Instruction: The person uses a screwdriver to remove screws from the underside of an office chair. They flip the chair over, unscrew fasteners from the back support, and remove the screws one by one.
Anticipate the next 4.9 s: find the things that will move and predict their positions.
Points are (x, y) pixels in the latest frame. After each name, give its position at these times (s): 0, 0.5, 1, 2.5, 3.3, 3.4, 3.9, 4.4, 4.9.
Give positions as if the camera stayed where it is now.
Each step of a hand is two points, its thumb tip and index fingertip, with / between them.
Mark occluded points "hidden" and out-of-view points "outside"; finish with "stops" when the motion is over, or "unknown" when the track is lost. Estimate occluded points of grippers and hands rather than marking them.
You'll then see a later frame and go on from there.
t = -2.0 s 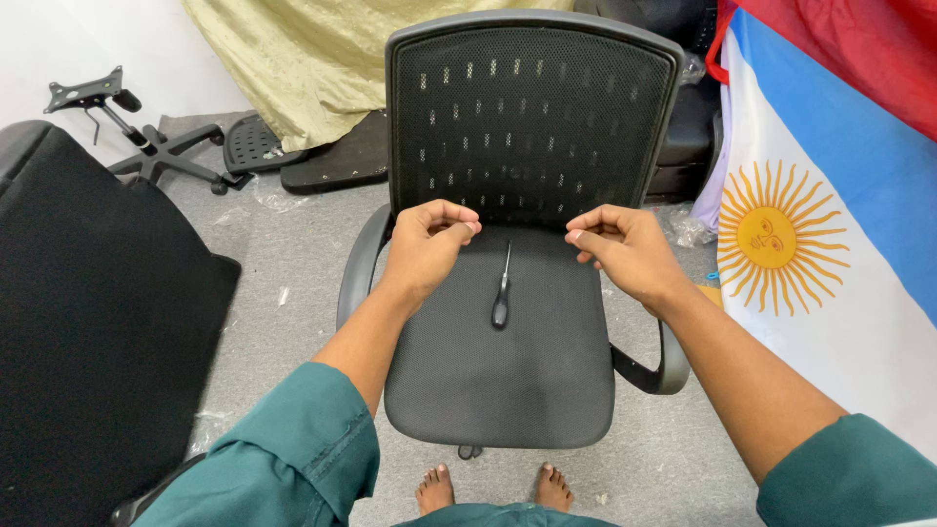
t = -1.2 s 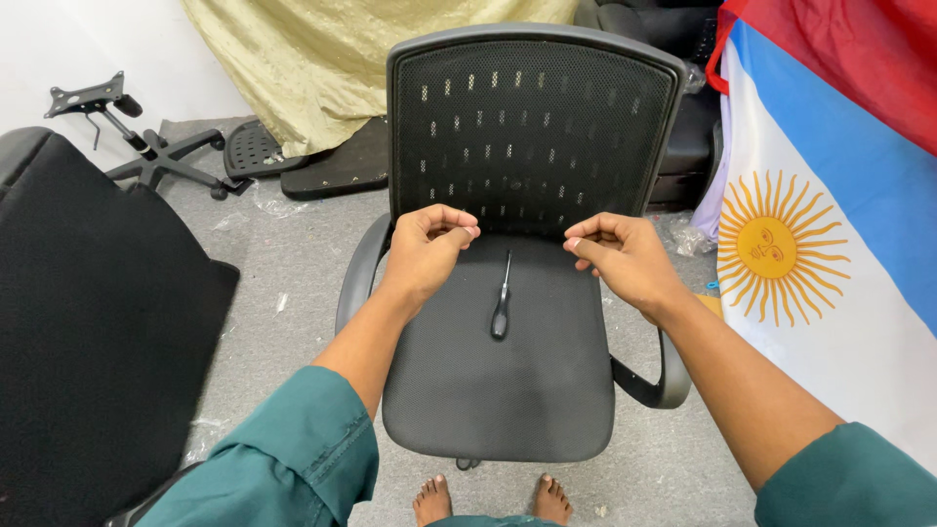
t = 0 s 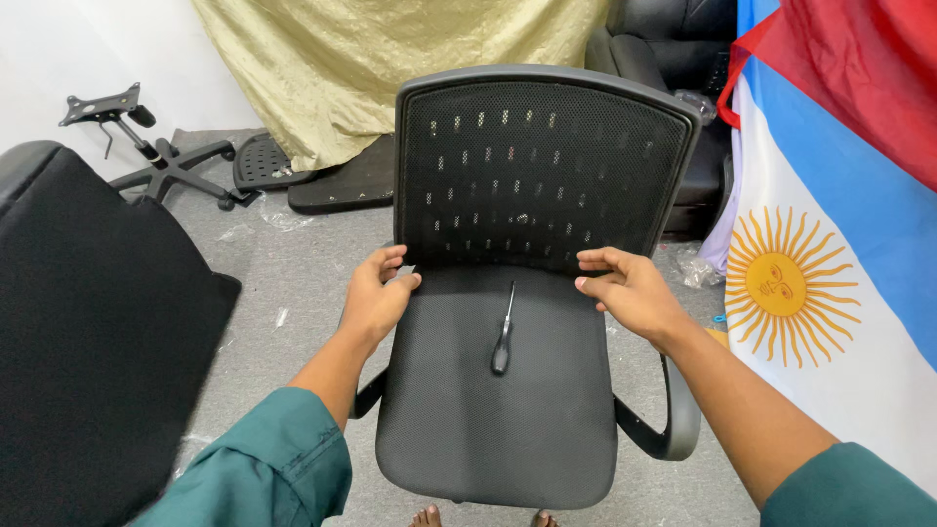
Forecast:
black mesh-back office chair: (509, 299) (509, 299) (509, 299) (509, 299) (509, 299) (509, 299) (502, 299) (492, 284) (472, 276)
black-handled screwdriver: (505, 335) (505, 335) (505, 335) (505, 335) (505, 335) (510, 340) (513, 359) stops
left hand: (413, 281)/(402, 250) (359, 355)/(324, 331) (365, 374)/(325, 341) (375, 374)/(343, 327) (469, 374)/(450, 339) (473, 375)/(454, 340) (486, 385)/(458, 346) (500, 413)/(468, 371) (526, 447)/(503, 414)
right hand: (581, 282)/(581, 256) (611, 338)/(643, 308) (647, 401)/(688, 371) (616, 385)/(635, 337) (496, 373)/(516, 339) (496, 374)/(515, 340) (507, 387)/(521, 354) (517, 386)/(531, 352) (521, 374)/(533, 356)

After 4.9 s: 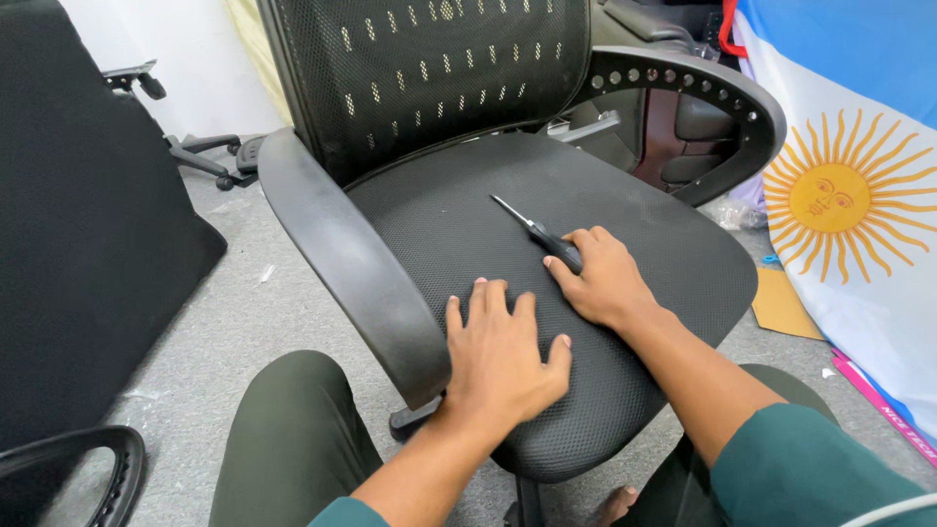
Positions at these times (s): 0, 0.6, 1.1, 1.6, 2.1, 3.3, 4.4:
black mesh-back office chair: (490, 205) (478, 214) (477, 215) (471, 220) (475, 226) (572, 220) (586, 203)
black-handled screwdriver: (542, 236) (553, 232) (558, 233) (559, 232) (574, 220) (590, 179) (832, 124)
left hand: (559, 343)/(522, 301) (673, 405)/(646, 378) (697, 472)/(686, 463) (500, 515)/(506, 481) (422, 352)/(381, 349) (541, 364)/(504, 370) (477, 200)/(435, 214)
right hand: (551, 263)/(567, 244) (571, 263)/(578, 240) (577, 262)/(582, 238) (580, 262)/(586, 236) (601, 250)/(608, 222) (609, 185)/(643, 164) (855, 159)/(893, 133)

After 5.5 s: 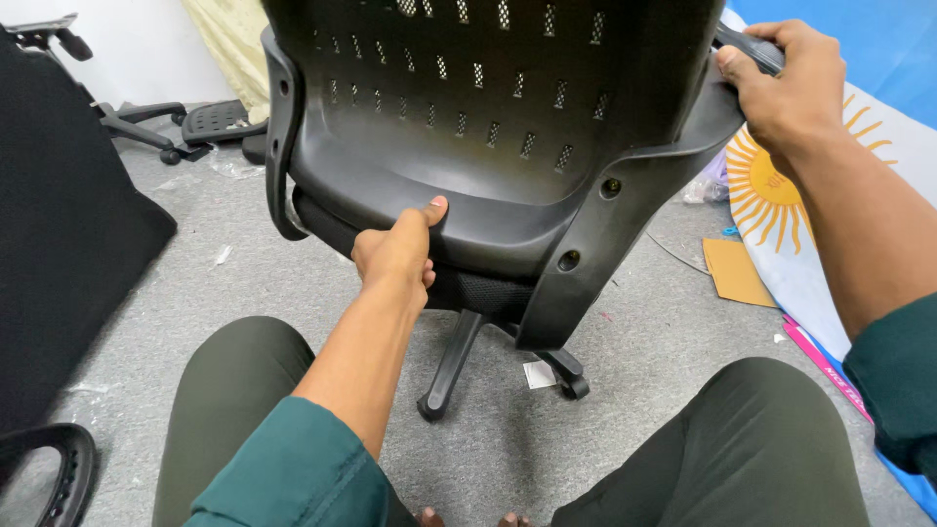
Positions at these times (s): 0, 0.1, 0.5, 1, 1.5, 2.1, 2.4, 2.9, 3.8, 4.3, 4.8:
black mesh-back office chair: (483, 168) (472, 163) (456, 163) (444, 137) (470, 129) (459, 130) stops
black-handled screwdriver: (744, 47) (727, 54) (678, 80) (654, 150) (627, 212) (638, 182) (644, 159) (624, 151) (627, 149) (664, 151) (665, 155)
left hand: (441, 201)/(419, 236) (438, 204)/(403, 248) (460, 218)/(375, 254) (570, 149)/(547, 113) (589, 133)/(576, 111) (590, 136)/(574, 112) (587, 129)/(569, 103) (577, 125)/(557, 107) (591, 139)/(553, 159) (616, 151)/(584, 165) (618, 152)/(593, 162)
right hand: (726, 57)/(749, 41) (708, 59)/(725, 47) (665, 90)/(676, 85) (656, 174)/(661, 170) (632, 242)/(636, 225) (662, 199)/(647, 201) (672, 169)/(653, 182) (642, 162)/(641, 165) (635, 160)/(653, 157) (685, 167)/(684, 173) (667, 173)/(690, 163)

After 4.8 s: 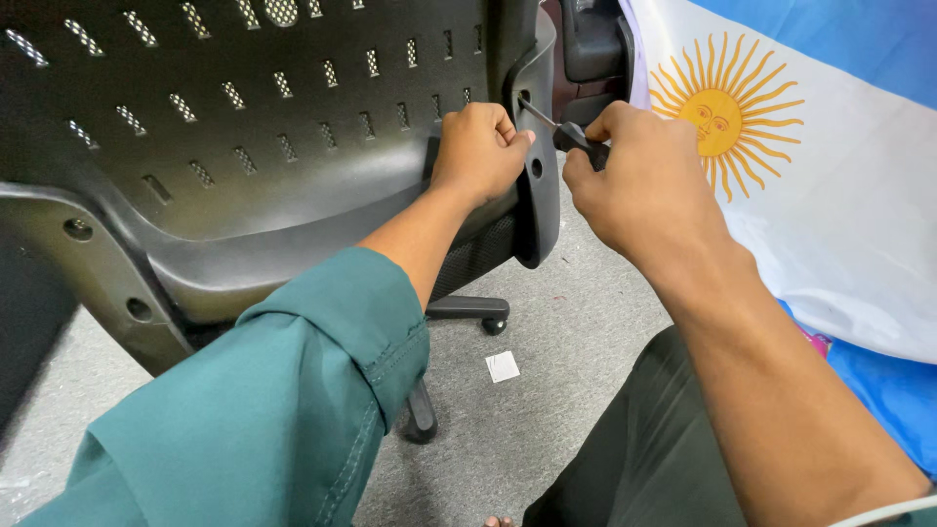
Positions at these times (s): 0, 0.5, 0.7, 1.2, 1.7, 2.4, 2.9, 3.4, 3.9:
black-handled screwdriver: (571, 138) (584, 143) (582, 142) (573, 144) (587, 148) (596, 131) (593, 125) (591, 131) (586, 136)
left hand: (530, 136)/(507, 151) (527, 137)/(506, 146) (529, 136)/(502, 104) (529, 149)/(501, 77) (529, 157)/(503, 89) (542, 120)/(543, 69) (531, 108)/(537, 78) (527, 107)/(524, 59) (523, 104)/(503, 60)
right hand: (576, 156)/(598, 142) (598, 154)/(599, 151) (598, 150)/(595, 155) (579, 173)/(591, 159) (598, 170)/(609, 139) (568, 139)/(627, 124) (560, 137)/(631, 114) (581, 137)/(624, 120) (601, 118)/(589, 136)

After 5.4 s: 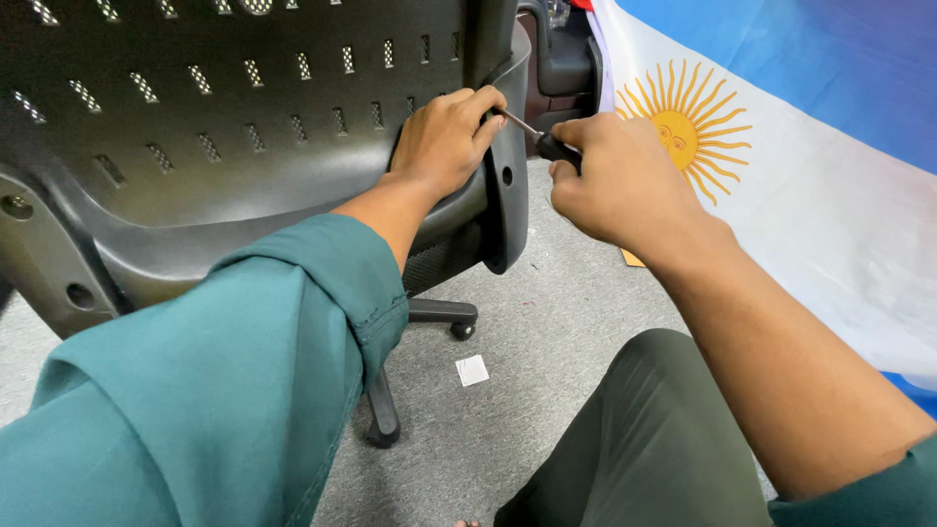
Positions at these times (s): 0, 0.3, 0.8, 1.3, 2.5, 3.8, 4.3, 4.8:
right hand: (568, 169)/(567, 145) (582, 140)/(559, 151) (570, 144)/(552, 146) (587, 140)/(560, 147) (575, 194)/(565, 143) (569, 180)/(593, 153) (559, 195)/(563, 177) (563, 190)/(573, 165)

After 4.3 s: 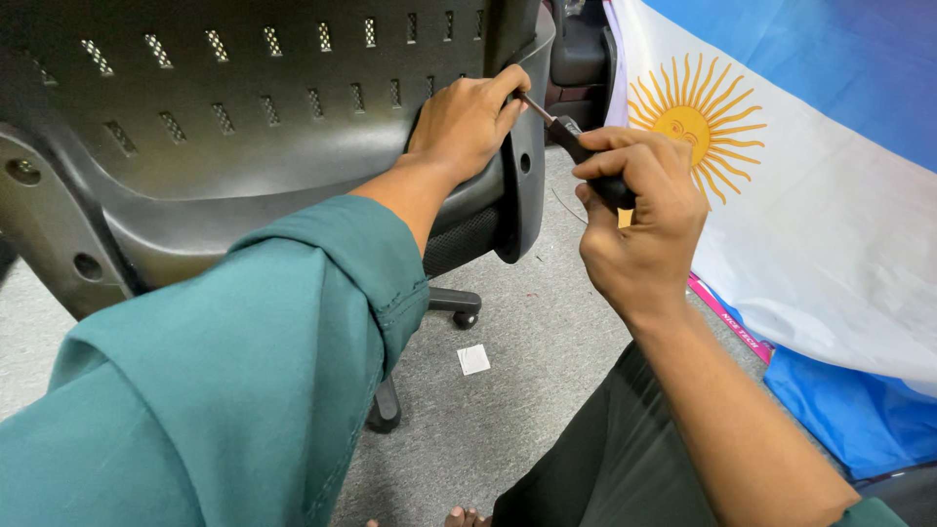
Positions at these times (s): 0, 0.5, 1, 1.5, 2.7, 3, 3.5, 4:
black-handled screwdriver: (574, 141) (578, 139) (572, 131) (550, 153) (564, 169) (582, 151) (597, 115) (575, 126)
left hand: (524, 104)/(519, 91) (525, 102)/(520, 90) (527, 105)/(522, 90) (523, 113)/(526, 93) (541, 132)/(538, 107) (536, 124)/(530, 106) (527, 110)/(522, 96) (529, 109)/(528, 90)
right hand: (583, 185)/(590, 166) (587, 180)/(600, 154) (570, 170)/(587, 153) (521, 196)/(555, 160) (516, 218)/(594, 192) (568, 180)/(609, 158) (657, 80)/(625, 114) (598, 176)/(572, 144)

